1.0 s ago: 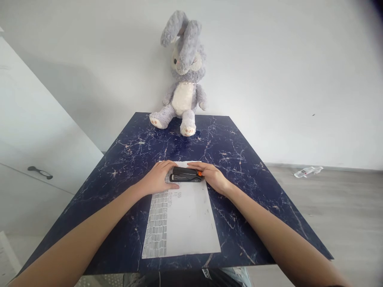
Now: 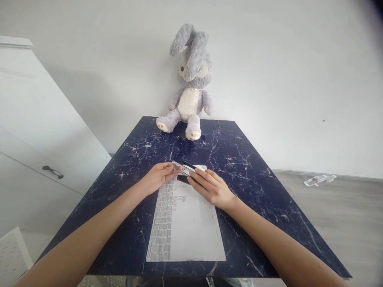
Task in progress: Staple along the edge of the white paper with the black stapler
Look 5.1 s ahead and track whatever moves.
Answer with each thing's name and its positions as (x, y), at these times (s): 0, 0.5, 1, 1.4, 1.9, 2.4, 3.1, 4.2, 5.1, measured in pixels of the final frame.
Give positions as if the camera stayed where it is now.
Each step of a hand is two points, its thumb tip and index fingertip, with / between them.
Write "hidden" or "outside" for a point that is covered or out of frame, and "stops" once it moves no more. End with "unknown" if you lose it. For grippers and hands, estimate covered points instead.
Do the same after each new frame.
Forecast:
black stapler: (188, 171) (189, 180) stops
small strip of staples: (148, 146) (148, 146) (148, 146) (148, 146) (153, 152) (169, 161) (172, 180) hidden hidden
left hand: (177, 166)/(180, 167) (173, 167)/(174, 162) (178, 174)/(177, 169) (143, 145)/(145, 140) (152, 154)/(152, 155) (166, 165)/(166, 161) (171, 182)/(171, 180) (166, 182)/(168, 180) (176, 174)/(177, 171)
right hand: (198, 186)/(185, 183) (192, 185)/(191, 177) (201, 170)/(198, 171) (237, 155)/(238, 158) (244, 150)/(241, 152) (233, 157)/(232, 156) (220, 163)/(217, 161) (213, 163)/(210, 162) (187, 186)/(186, 177)

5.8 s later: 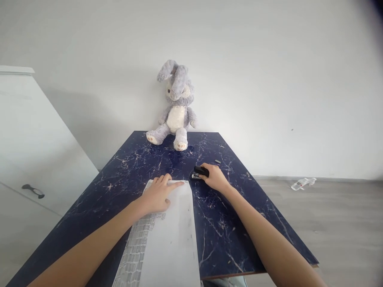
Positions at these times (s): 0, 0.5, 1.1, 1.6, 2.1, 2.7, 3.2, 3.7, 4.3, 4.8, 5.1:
black stapler: (202, 173) (197, 177) (195, 176) (194, 177) (194, 176) (194, 178) (196, 176) (196, 171) (202, 186) (220, 185) (220, 185)
white paper with pencil drawing: (162, 237) (163, 226) (167, 235) (167, 235) (167, 235) (167, 235) (167, 235) (167, 235) (205, 218) (220, 212) (220, 212)
left hand: (165, 197)/(183, 182) (169, 196)/(186, 185) (170, 197)/(192, 189) (174, 196)/(193, 188) unknown
right hand: (201, 175)/(200, 171) (197, 181)/(194, 176) (192, 170)/(195, 179) (193, 170)/(195, 178) (194, 170)/(195, 177) (192, 171)/(194, 178) (189, 176)/(192, 175) (192, 173)/(196, 170) (200, 188)/(202, 183) (220, 166)/(215, 171) (218, 159)/(216, 156)

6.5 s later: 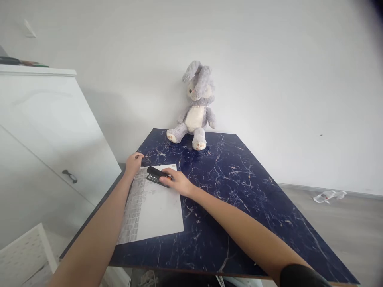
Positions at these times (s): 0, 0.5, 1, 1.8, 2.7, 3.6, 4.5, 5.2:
black stapler: (159, 176) (178, 182) (197, 187) (219, 169) (220, 171) (206, 183) stops
white paper with pencil drawing: (153, 203) (171, 209) (192, 214) (190, 217) (192, 218) (202, 208) stops
left hand: (142, 157)/(144, 158) (162, 161)/(164, 163) (185, 178)/(193, 174) (182, 180)/(193, 174) (196, 185)/(201, 183) (200, 197)/(203, 177) (179, 160)/(192, 165) (180, 161)/(189, 164)
right hand: (161, 178)/(161, 172) (184, 191)/(183, 184) (205, 196)/(201, 185) (219, 173)/(217, 162) (217, 170)/(217, 166) (202, 188)/(200, 177) (216, 186)/(208, 179) (207, 192)/(203, 183)

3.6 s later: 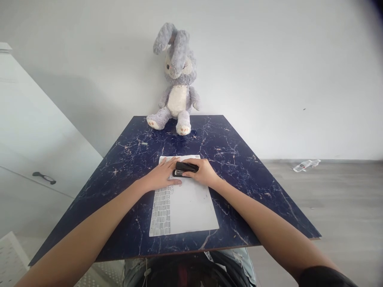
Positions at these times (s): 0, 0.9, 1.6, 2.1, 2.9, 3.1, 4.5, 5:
left hand: (182, 183)/(185, 162) (157, 148)/(173, 151) (158, 149)/(169, 151) (174, 161)/(175, 159) (179, 179)/(179, 174) (179, 174)/(178, 171) (144, 152)/(145, 145) (141, 151)/(147, 150)
right hand: (183, 174)/(181, 163) (197, 170)/(190, 164) (189, 177)/(185, 169) (191, 170)/(181, 168) (185, 175)/(180, 170) (186, 177)/(182, 171) (224, 150)/(221, 149) (221, 152)/(217, 152)

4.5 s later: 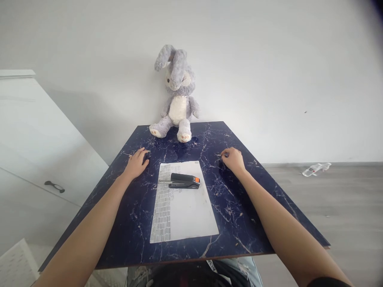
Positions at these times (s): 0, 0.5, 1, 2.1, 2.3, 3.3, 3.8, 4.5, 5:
black stapler: (184, 181) (184, 181) (184, 181) (184, 181) (184, 181) (184, 181) (182, 181) (180, 182) (208, 163)
white paper with pencil drawing: (182, 200) (182, 200) (182, 200) (182, 200) (182, 200) (182, 200) (182, 200) (182, 200) (173, 217)
small strip of staples: (147, 151) (147, 157) (158, 161) (165, 180) (166, 181) hidden hidden hidden hidden
left hand: (147, 159)/(148, 153) (144, 159)/(150, 158) (158, 159)/(159, 160) (166, 183)/(169, 180) (167, 184)/(170, 182) (160, 186)/(164, 181) (160, 184)/(164, 178) (170, 166)/(173, 166) (168, 183)/(185, 176)
right hand: (225, 156)/(221, 155) (221, 158)/(217, 157) (218, 159)/(213, 159) (216, 161)/(212, 161) (216, 161)/(212, 161) (215, 160)/(211, 160) (182, 179)/(179, 176) (183, 184)/(179, 177) (209, 165)/(206, 161)

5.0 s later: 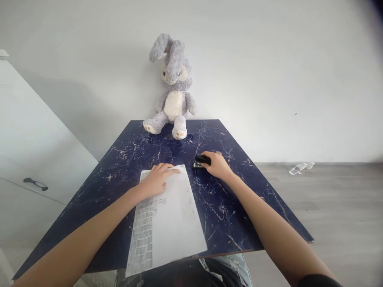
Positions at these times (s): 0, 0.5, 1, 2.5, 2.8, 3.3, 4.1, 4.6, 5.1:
black stapler: (203, 162) (197, 168) (198, 167) (191, 166) (193, 167) (192, 167) (200, 166) (188, 166) (170, 183)
white paper with pencil drawing: (165, 218) (161, 219) (160, 224) (170, 223) stops
left hand: (161, 182)/(179, 174) (162, 183)/(184, 177) (163, 185)/(188, 178) (169, 186)/(191, 179) (171, 187)/(192, 179) (169, 187)/(191, 180) (166, 188)/(191, 179) (155, 164)/(163, 163) (148, 161)/(153, 162)
right hand: (204, 164)/(200, 159) (196, 171)/(191, 166) (199, 170)/(193, 166) (191, 159)/(194, 167) (191, 160)/(193, 168) (191, 161)/(193, 168) (201, 171)/(199, 166) (186, 169)/(191, 167) (174, 189)/(173, 183)

